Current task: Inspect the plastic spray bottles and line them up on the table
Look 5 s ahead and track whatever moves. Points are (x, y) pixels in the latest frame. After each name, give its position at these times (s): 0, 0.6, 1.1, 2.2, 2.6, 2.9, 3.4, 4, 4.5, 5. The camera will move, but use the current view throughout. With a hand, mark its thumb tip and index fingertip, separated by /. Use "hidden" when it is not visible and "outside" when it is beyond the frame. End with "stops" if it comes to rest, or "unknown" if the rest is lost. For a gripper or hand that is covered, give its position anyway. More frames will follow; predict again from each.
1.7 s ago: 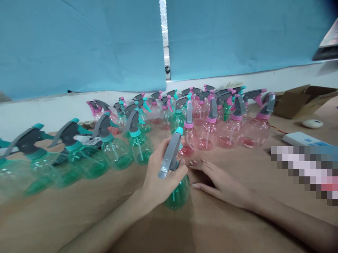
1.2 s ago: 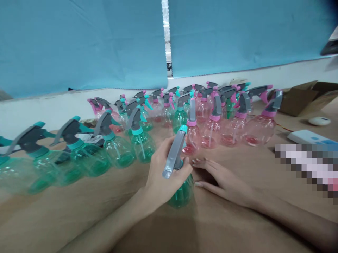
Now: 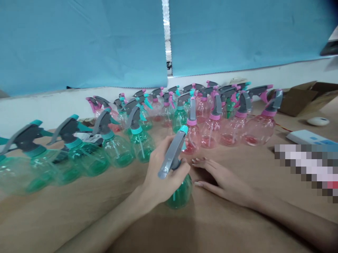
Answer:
green spray bottle: (176, 174) (178, 172) (181, 171) (180, 172) (178, 169) (179, 167) (179, 167) (170, 168) (166, 138) (165, 133)
left hand: (181, 161)/(185, 150) (184, 156)/(187, 142) (184, 157)/(185, 148) (184, 157)/(184, 151) (182, 158)/(184, 152) (183, 156)/(184, 152) (183, 153)/(182, 140) (180, 169)/(162, 132) (146, 180)/(147, 169) (161, 175)/(163, 165)
right hand: (199, 184)/(192, 166) (199, 185)/(192, 165) (200, 185)/(193, 164) (202, 186)/(193, 164) (202, 186)/(194, 164) (202, 185)/(194, 164) (200, 194)/(192, 163) (172, 180)/(177, 162) (164, 147)/(170, 133) (163, 142)/(168, 123)

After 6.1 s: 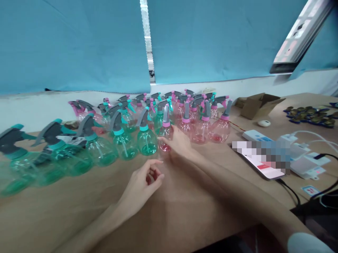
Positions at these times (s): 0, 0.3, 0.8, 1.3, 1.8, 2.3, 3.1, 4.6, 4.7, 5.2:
pink spray bottle: (166, 132) (169, 140) (174, 160) (157, 167) (159, 165) (160, 165) (161, 165) (164, 162) stops
left hand: (160, 174)/(163, 165) (159, 160)/(158, 155) (180, 149)/(177, 138) (164, 151)/(162, 150) (164, 152)/(164, 146) (166, 150)/(166, 144) (170, 151)/(170, 141) (166, 153)/(169, 136) (166, 153)/(169, 137) (167, 152)/(170, 141)
right hand: (160, 137)/(172, 125) (163, 147)/(173, 135) (164, 181)/(177, 161) (168, 187)/(171, 160) (179, 175)/(175, 157) (181, 182)/(174, 158) stops

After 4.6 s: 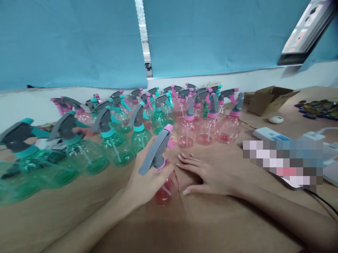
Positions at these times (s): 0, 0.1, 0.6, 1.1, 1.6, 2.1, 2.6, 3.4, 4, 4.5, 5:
left hand: (166, 161)/(170, 138) (167, 160)/(170, 139) (167, 159)/(171, 144) stops

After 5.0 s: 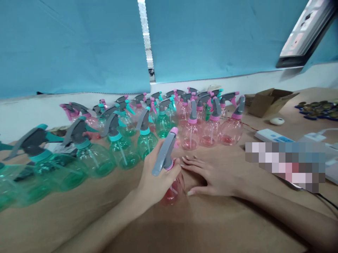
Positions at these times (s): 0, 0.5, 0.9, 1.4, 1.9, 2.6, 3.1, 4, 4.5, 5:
left hand: (175, 160)/(177, 146) (175, 160)/(177, 146) (176, 159)/(177, 144) (175, 162)/(178, 150) (175, 160)/(177, 148) (176, 160)/(179, 145) (177, 161)/(179, 143) (173, 161)/(175, 156) (181, 159)/(174, 144) (188, 163)/(175, 139)

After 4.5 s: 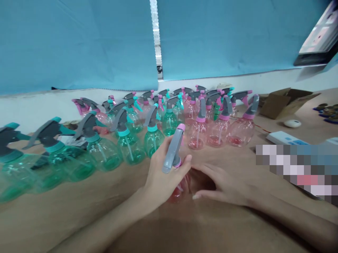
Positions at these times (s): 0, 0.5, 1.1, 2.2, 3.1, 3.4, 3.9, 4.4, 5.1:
pink spray bottle: (177, 171) (178, 176) (178, 141) (178, 128) stops
pink spray bottle: (199, 129) (199, 129) (199, 129) (199, 129) (215, 150) (208, 166) (180, 179) (176, 183) (176, 175)
left hand: (189, 157)/(182, 142) (197, 161)/(183, 137) (159, 184)/(161, 168) (193, 159)/(195, 159) (208, 153)/(200, 140) (216, 159)/(204, 135) (186, 156)/(187, 145) (181, 162)/(186, 161) (185, 160)/(187, 156)
right hand: (198, 198)/(188, 165) (177, 201)/(178, 165) (175, 146)/(183, 136) (204, 127)/(209, 117) (209, 153)/(215, 146) (192, 187)/(200, 163) (171, 218)/(175, 171) (205, 176)/(199, 155) (197, 169)/(192, 152)

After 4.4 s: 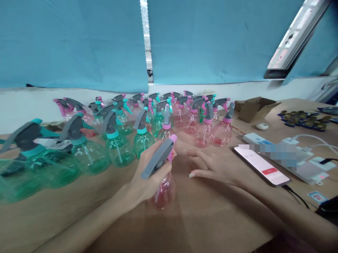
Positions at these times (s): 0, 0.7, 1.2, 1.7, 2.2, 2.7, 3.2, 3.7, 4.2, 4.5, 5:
right hand: (190, 174)/(186, 155) (184, 168)/(180, 153) stops

